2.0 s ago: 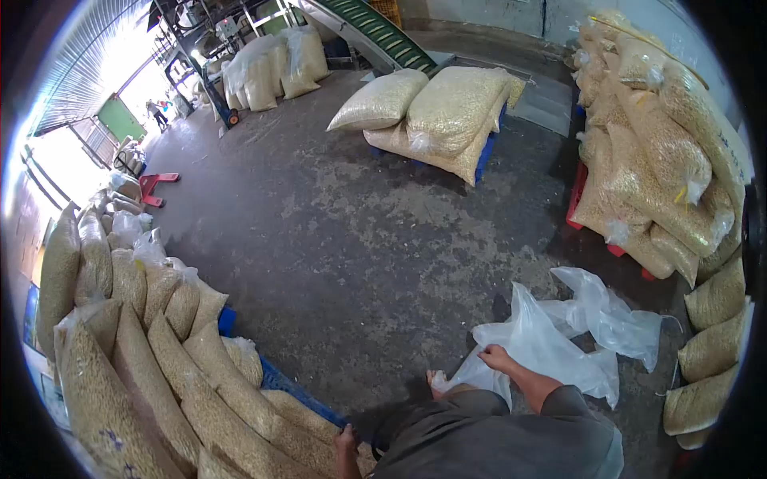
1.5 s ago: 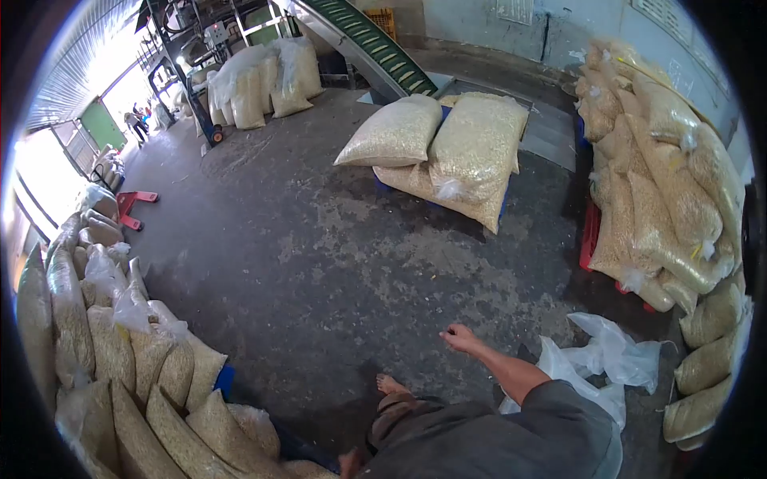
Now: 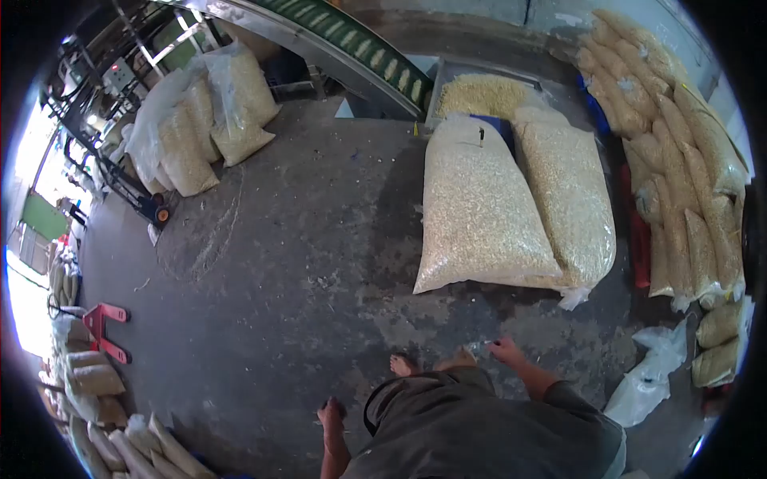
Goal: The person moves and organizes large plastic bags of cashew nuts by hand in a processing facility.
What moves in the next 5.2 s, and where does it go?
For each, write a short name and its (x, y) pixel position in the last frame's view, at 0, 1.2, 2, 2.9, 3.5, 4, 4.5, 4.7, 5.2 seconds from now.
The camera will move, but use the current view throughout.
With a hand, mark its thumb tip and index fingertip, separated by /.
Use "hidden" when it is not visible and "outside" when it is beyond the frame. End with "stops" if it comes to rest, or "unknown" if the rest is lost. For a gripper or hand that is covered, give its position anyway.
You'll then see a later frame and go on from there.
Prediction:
large clear plastic bag of cashews: (482, 210) (482, 210) (482, 210) (482, 210) (482, 210) (482, 210) (475, 196) (470, 195) (468, 183)
left hand: (333, 397)/(335, 399) (300, 151)/(301, 155) (401, 105)/(397, 109) (435, 119)/(430, 122) (441, 129)/(435, 135) (434, 135)/(427, 141) (430, 146)/(429, 159) (434, 144)/(433, 156) (436, 138)/(436, 149)
right hand: (485, 341)/(490, 344) (398, 171)/(397, 180) (438, 175)/(431, 180) (419, 194)/(410, 196) (439, 219)/(428, 222) (448, 247)/(435, 250) (452, 272)/(441, 280) (448, 262)/(439, 268) (455, 243)/(447, 251)

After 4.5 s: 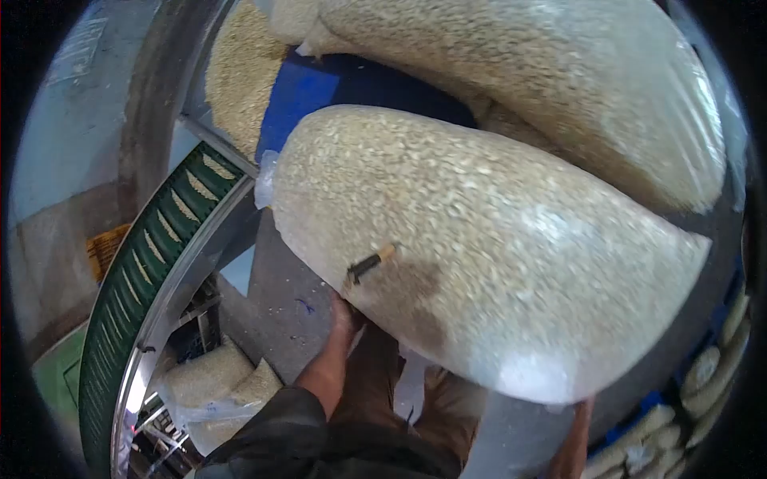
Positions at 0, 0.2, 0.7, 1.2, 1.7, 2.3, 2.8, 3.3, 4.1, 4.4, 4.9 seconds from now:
large clear plastic bag of cashews: (479, 245) (461, 232) (437, 241) (381, 287) (407, 309) (406, 285) (365, 265) (387, 291) (272, 248) (288, 239) (280, 207)
left hand: (337, 284)/(362, 281) (329, 262)/(350, 258) (315, 252)/(334, 246) (250, 227)/(276, 220) (294, 220)/(261, 210) (297, 218)/(264, 208) (303, 222)/(269, 210) (299, 223)/(263, 213) (236, 185)/(225, 128) (272, 188)/(261, 123) (269, 191)/(266, 124)
right hand: (579, 355)/(571, 350) (554, 323)/(546, 319) (552, 340)/(545, 331) (516, 434)/(512, 416) (509, 445)/(500, 427) (639, 368)/(623, 348) (645, 415)/(640, 393) (585, 382)/(614, 382) (352, 306)/(421, 348) (349, 302)/(418, 344) (360, 304)/(427, 344)

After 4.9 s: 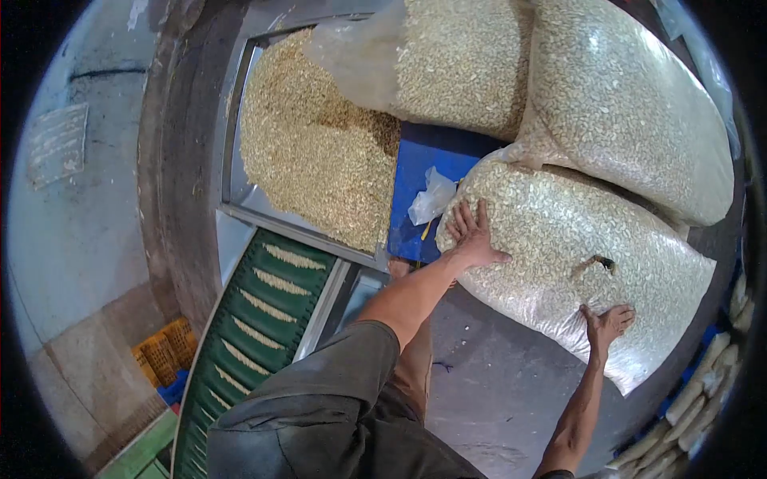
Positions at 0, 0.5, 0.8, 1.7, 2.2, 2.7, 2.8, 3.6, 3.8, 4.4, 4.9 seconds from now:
large clear plastic bag of cashews: (578, 261) (593, 268) (595, 266) (584, 266) (558, 258) (549, 256) (549, 254) (571, 246) (572, 248) (576, 257) (614, 277)
left hand: (508, 259)/(476, 202) (509, 261)/(479, 202) (509, 261)/(480, 202) (447, 215)/(463, 183) (434, 212)/(447, 200) (444, 212)/(448, 203) (446, 212)/(446, 202) (426, 210)/(422, 212) (431, 207)/(425, 210) (444, 185)/(446, 162) (528, 244)/(522, 177)
right hand: (586, 309)/(630, 307) (587, 309)/(631, 307) (588, 308)/(632, 307) (589, 309)/(634, 309) (522, 304)/(535, 320) (438, 233)/(431, 236) (442, 219)/(439, 220) (421, 200)/(420, 207) (424, 196)/(418, 199) (429, 261)/(424, 264) (582, 318)/(576, 312)

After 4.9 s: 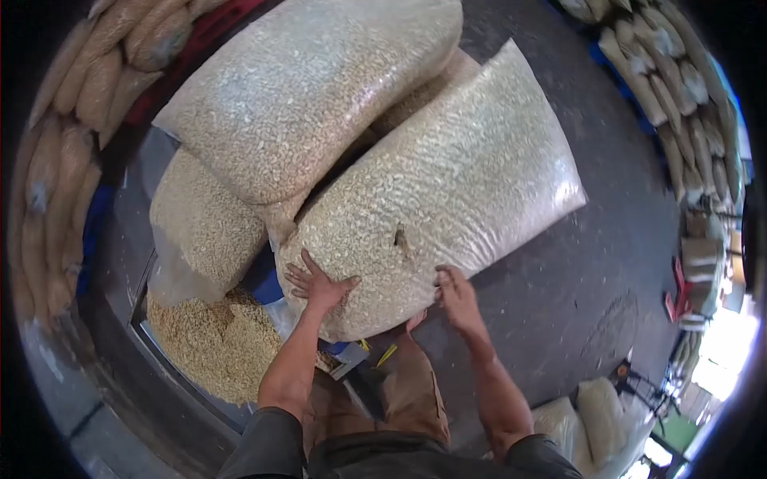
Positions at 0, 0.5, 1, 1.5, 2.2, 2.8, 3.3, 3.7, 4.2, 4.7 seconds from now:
large clear plastic bag of cashews: (437, 204) (434, 187) (438, 203) (457, 187) (439, 194) (447, 195) (454, 186) (448, 191) (435, 223) (456, 212)
small wooden-handled knife: (399, 236) (399, 236) (399, 236) (399, 236) (399, 236) (413, 232) (606, 197) (527, 262) stops
right hand: (442, 278)/(438, 275) (490, 235)/(504, 228) (487, 236)/(501, 226) (503, 240)/(506, 232) (581, 203)/(582, 206) (579, 168)/(576, 169) (565, 161)/(558, 170) (546, 177)/(541, 191) (527, 199)/(525, 209) (564, 218)/(561, 230)

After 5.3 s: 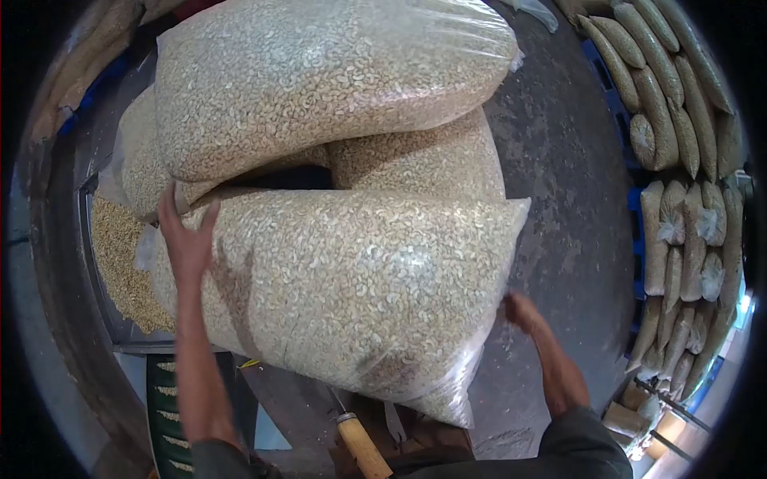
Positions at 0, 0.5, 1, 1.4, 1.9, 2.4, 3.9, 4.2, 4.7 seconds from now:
large clear plastic bag of cashews: (348, 287) (335, 271) (315, 233) (353, 206) (354, 248) (333, 267) (310, 279) (292, 270) (269, 259)
left hand: (213, 206)/(170, 185) (229, 142)/(191, 97) unknown
right hand: (507, 293)/(497, 303) (485, 226)/(470, 233) (476, 157)/(452, 166) (458, 120)/(447, 128) (483, 265)/(480, 270) (430, 343)/(430, 348) (475, 363)/(478, 366) (445, 340)/(450, 345) (88, 369)/(116, 400)

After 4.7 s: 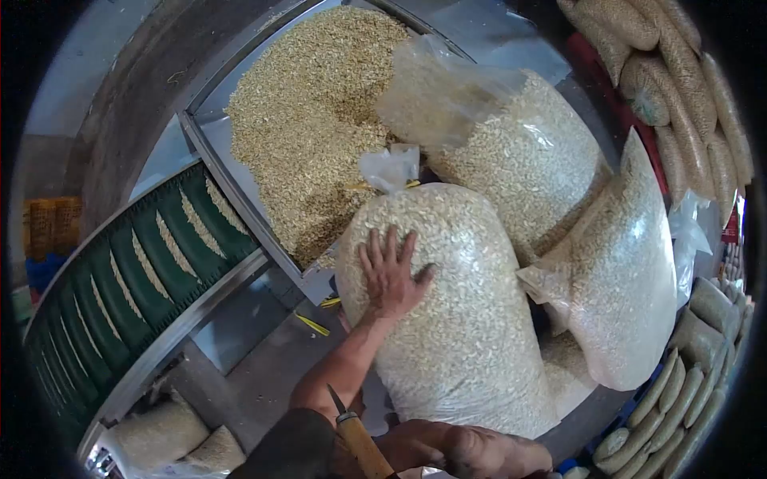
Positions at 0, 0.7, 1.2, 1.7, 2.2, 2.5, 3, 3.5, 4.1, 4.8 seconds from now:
large clear plastic bag of cashews: (443, 311) (443, 311) (449, 304) (458, 306) (458, 304) (455, 305) (457, 304) (450, 295) (436, 288) (434, 298)
small wooden-handled knife: (357, 437) (479, 226) (487, 218) (462, 204) (462, 206) (460, 211) hidden hidden (436, 299) (447, 286)
left hand: (431, 264)/(410, 231) (387, 189)/(367, 179) (389, 174)/(382, 186) (386, 173)/(383, 187) (386, 172)/(382, 185) (387, 174)/(382, 187) (386, 177)/(381, 189) (379, 171)/(380, 180) (365, 197)/(362, 191) (387, 265)/(366, 247)
right hand: (464, 451)/(365, 471) (436, 208)/(437, 203) (416, 180)/(418, 177) (398, 178)/(405, 174) (395, 179)/(398, 173) (387, 176)/(389, 172) (385, 179)/(384, 175) (444, 210)/(455, 196) (443, 240)/(450, 230) (438, 235)/(444, 227)

